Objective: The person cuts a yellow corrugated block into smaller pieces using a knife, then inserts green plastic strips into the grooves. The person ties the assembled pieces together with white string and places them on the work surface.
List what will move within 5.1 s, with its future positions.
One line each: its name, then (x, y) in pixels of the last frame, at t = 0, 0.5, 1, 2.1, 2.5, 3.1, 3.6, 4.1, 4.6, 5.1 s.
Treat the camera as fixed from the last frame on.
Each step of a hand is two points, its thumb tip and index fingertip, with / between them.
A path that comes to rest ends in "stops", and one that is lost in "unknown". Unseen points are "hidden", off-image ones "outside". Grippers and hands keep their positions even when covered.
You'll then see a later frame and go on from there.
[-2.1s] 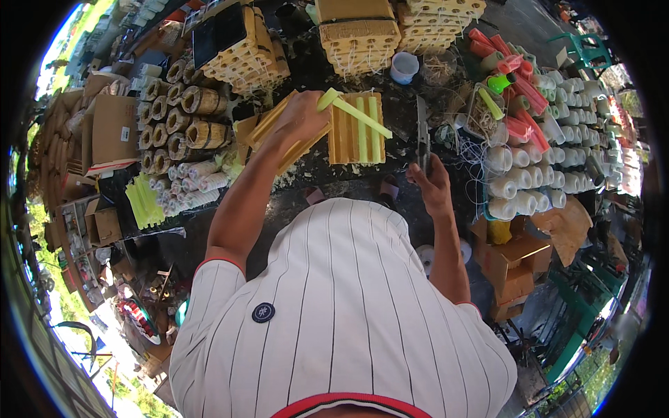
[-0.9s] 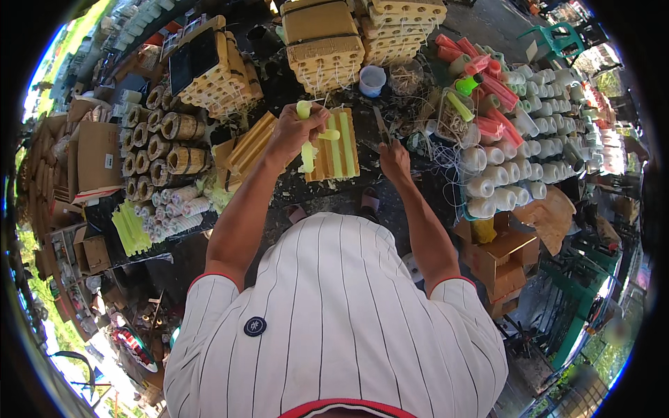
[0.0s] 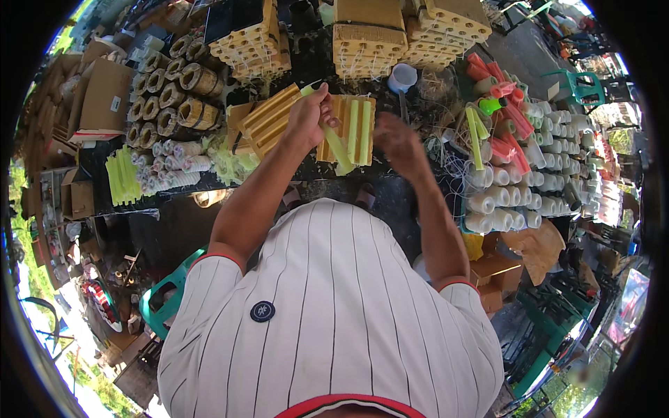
yellow grooved mold half: (275, 120) (275, 120) (275, 120) (275, 120) (275, 120) (275, 120) (276, 123) (250, 110) (233, 111) (273, 137)
light green stick: (328, 131) (303, 132) (312, 136) (181, 180) (113, 180) hidden hidden hidden hidden hidden
light green stick: (353, 130) (353, 130) (353, 130) (353, 130) (353, 130) (353, 130) (353, 130) (352, 116) (353, 124) (351, 127)
left hand: (324, 81)/(327, 98) (283, 90)/(292, 105) (294, 116)/(299, 120) (169, 177)/(172, 175) (112, 175)/(108, 181) (173, 174)/(173, 174) (267, 147)/(268, 145) (230, 136)/(231, 134) (199, 128)/(201, 122) (247, 115)/(249, 116)
right hand: (375, 135)/(380, 118) (318, 158)/(331, 157) (333, 155)/(335, 143) (218, 183)/(220, 175) (286, 165)/(288, 161) (298, 142)/(300, 125) (325, 108)/(330, 94) (310, 158)/(306, 131) (318, 176)/(323, 162) (306, 154)/(308, 161)

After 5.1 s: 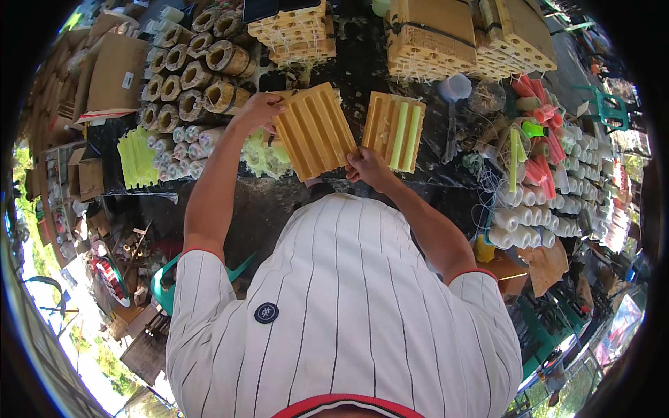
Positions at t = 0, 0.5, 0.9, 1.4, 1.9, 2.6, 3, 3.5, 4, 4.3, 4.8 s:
yellow grooved mold half: (315, 132) (318, 124) (315, 118) stops
yellow grooved mold half: (393, 132) (393, 132) (393, 132) (393, 132) (392, 134) (393, 133) (395, 134) (402, 134) (414, 133) (415, 136) (417, 118)
light green stick: (399, 136) (399, 136) (399, 136) (399, 136) (400, 138) (400, 135) (400, 137) (406, 141) (410, 140) (412, 144) (411, 125)
light green stick: (412, 138) (412, 138) (412, 138) (412, 138) (411, 140) (414, 128) (414, 137) (424, 142) (426, 140) (415, 164) (410, 146)
left hand: (286, 105)/(286, 104) (296, 98)/(290, 85) (388, 119)/(394, 95) (390, 125)/(396, 96) (395, 128)/(399, 97) (384, 139)/(404, 98) (386, 141)/(399, 95) (389, 135)/(393, 113) (390, 140)/(390, 123) (386, 137)/(384, 121) (382, 137)/(379, 120)
right hand: (348, 153)/(348, 159) (357, 150)/(364, 148) (415, 103)/(416, 101) (406, 100)/(411, 103) (403, 120)/(413, 100) (394, 171)/(400, 134) (394, 175)/(417, 153) (402, 159)/(413, 154) (408, 148)/(418, 139) (404, 161)/(412, 147) (433, 110)/(419, 103)

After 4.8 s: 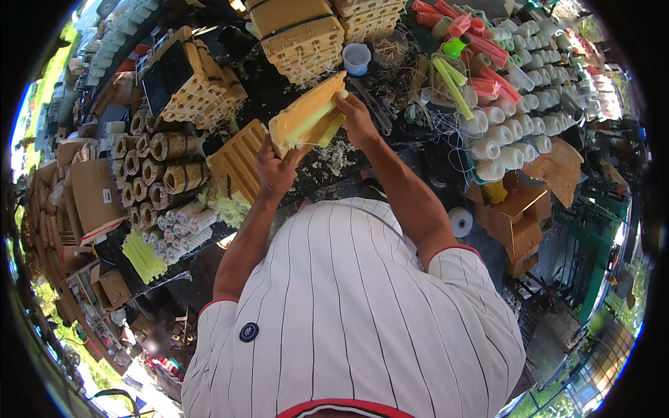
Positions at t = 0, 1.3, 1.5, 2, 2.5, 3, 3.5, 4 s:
yellow grooved mold half: (307, 113) (327, 115) (325, 114) (316, 115) (294, 123) (316, 130) (331, 142) (329, 139)
light green stick: (310, 121) (329, 115) (333, 114) (333, 114) (337, 112) (358, 86) (337, 107) (343, 122)
light green stick: (331, 130) (331, 130) (331, 130) (354, 152) (332, 140) (372, 106) (348, 127) (357, 134)
left hand: (301, 145)/(291, 133) (324, 146)/(322, 131) (323, 143)/(320, 119) (313, 127)/(303, 117) (282, 132)/(274, 129) (307, 143)/(300, 142) (344, 169)/(343, 175) (359, 174)/(356, 175)
right hand: (339, 92)/(327, 95) (311, 125)/(332, 94) (319, 130)/(334, 90) (373, 164)/(364, 152) (351, 126)/(341, 123) (367, 99)/(365, 106) (352, 106)/(344, 117) (369, 103)/(360, 104)

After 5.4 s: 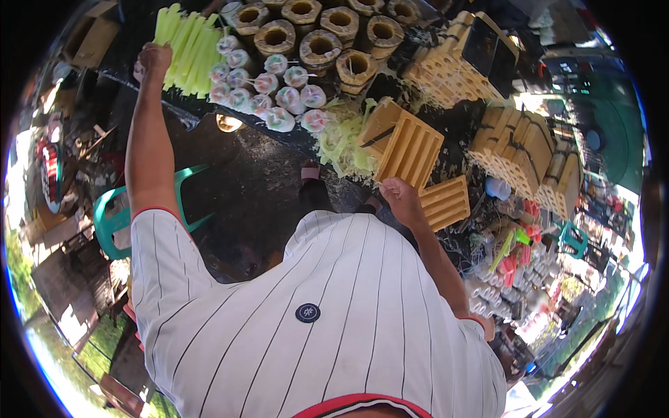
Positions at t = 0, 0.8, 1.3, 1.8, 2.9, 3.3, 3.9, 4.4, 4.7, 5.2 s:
yellow grooved mold half: (442, 204) (432, 201) (437, 198) (502, 220) (515, 192) (510, 190) (486, 183) (488, 196) (486, 194) (483, 205)
metal knife: (480, 226) (480, 226) (480, 226) (480, 226) (480, 226) (480, 226) (480, 226) (476, 204) (493, 227) (517, 224)
right hand: (382, 187)/(384, 184) (433, 214)/(430, 219) (445, 214)/(437, 216) (502, 219)/(493, 207) (488, 214)/(488, 210) (484, 213)/(515, 211) (496, 202)/(497, 182) (466, 207)/(473, 206) (485, 232)/(490, 217) (500, 218)/(521, 226)

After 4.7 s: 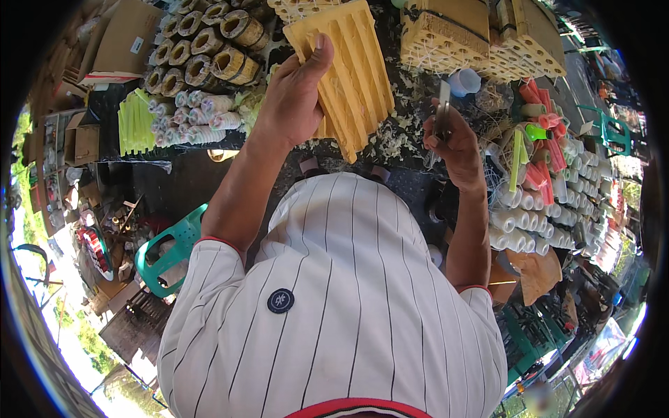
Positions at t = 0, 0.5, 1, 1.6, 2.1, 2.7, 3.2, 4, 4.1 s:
yellow grooved mold half: (345, 75) (347, 90) (351, 95) (352, 98) (354, 100) (344, 58) (350, 62) stops
metal knife: (440, 117) (380, 75) (366, 94) (378, 89) (379, 103) (390, 154) (366, 139) (370, 107) (368, 108)
left hand: (326, 41)/(339, 38) (330, 41)/(362, 51) (347, 52)/(371, 65) (334, 41)/(366, 54) (341, 44)/(373, 54) (292, 13)/outside outside outside outside
right hand: (430, 127)/(431, 107) (356, 84)/(422, 77) (365, 105)/(401, 67) (359, 98)/(412, 79) (365, 116)/(403, 83) (387, 146)/(369, 97) (355, 147)/(341, 74) (359, 87)/(408, 79) (357, 98)/(407, 85)

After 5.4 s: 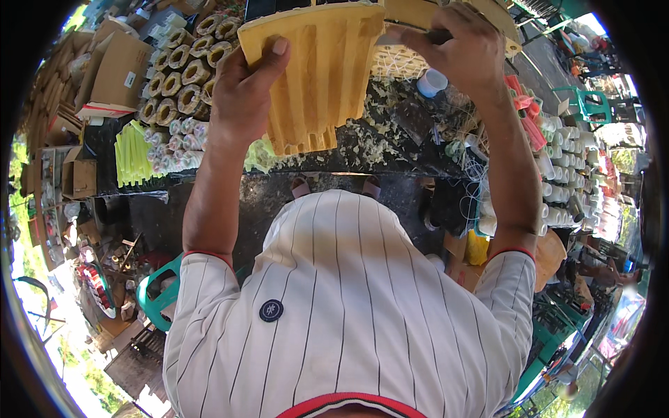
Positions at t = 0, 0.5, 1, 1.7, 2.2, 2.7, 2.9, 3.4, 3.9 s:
yellow grooved mold half: (314, 71) (322, 87) (328, 82) (322, 72) (323, 72) (323, 63) (319, 64) (316, 60) (314, 58)
metal knife: (416, 38) (425, 37) (431, 47) (404, 114) (406, 115) (372, 121) (370, 87) (365, 86) (367, 83)
left hand: (282, 46)/(290, 39) (272, 44)/(292, 35) (279, 34)/(297, 29) (270, 24)/(283, 13) (287, 32)/(297, 25) (294, 29)/(301, 26) (293, 36)/(297, 29) (289, 26)/(294, 16) (282, 23)/(288, 13)
right hand: (396, 35)/(440, 31) (403, 33)/(441, 35) (409, 42)/(445, 45) (395, 93)/(391, 103) (400, 97)/(406, 99) (354, 116)/(385, 124) (356, 88)/(391, 92) (352, 88)/(381, 89) (351, 84)/(381, 82)

